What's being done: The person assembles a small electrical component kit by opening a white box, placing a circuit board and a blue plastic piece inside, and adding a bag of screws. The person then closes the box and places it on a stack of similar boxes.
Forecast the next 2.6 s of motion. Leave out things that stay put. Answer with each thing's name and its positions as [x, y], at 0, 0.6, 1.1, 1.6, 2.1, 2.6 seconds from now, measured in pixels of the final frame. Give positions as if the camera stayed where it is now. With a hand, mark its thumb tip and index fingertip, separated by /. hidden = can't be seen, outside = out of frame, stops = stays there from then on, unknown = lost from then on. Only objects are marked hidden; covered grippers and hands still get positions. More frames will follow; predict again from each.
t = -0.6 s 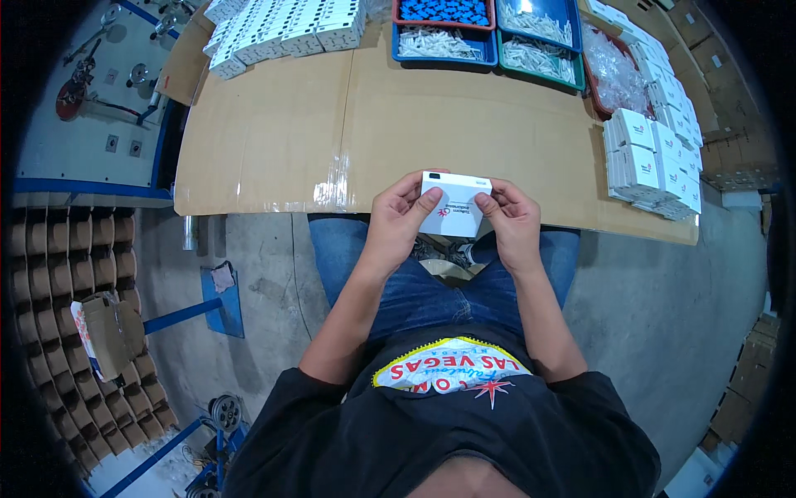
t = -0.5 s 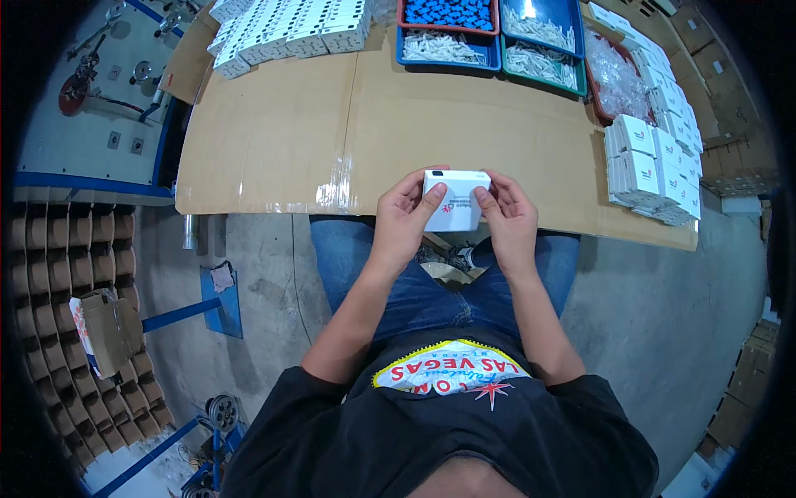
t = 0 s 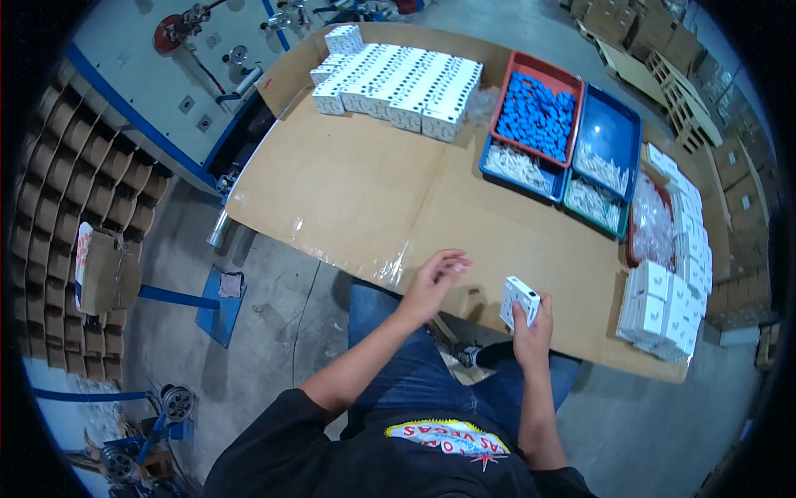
small white printed kit box: [519, 303] [439, 182] [374, 66] [350, 35] stops
left hand: [457, 264]/[461, 253] [392, 207]/[376, 191] [399, 212]/[377, 195] stops
right hand: [517, 305]/[522, 291] [453, 191]/[450, 175] [380, 67]/[382, 55] [349, 41]/[349, 33] [347, 44]/[348, 37] [347, 46]/[345, 39]

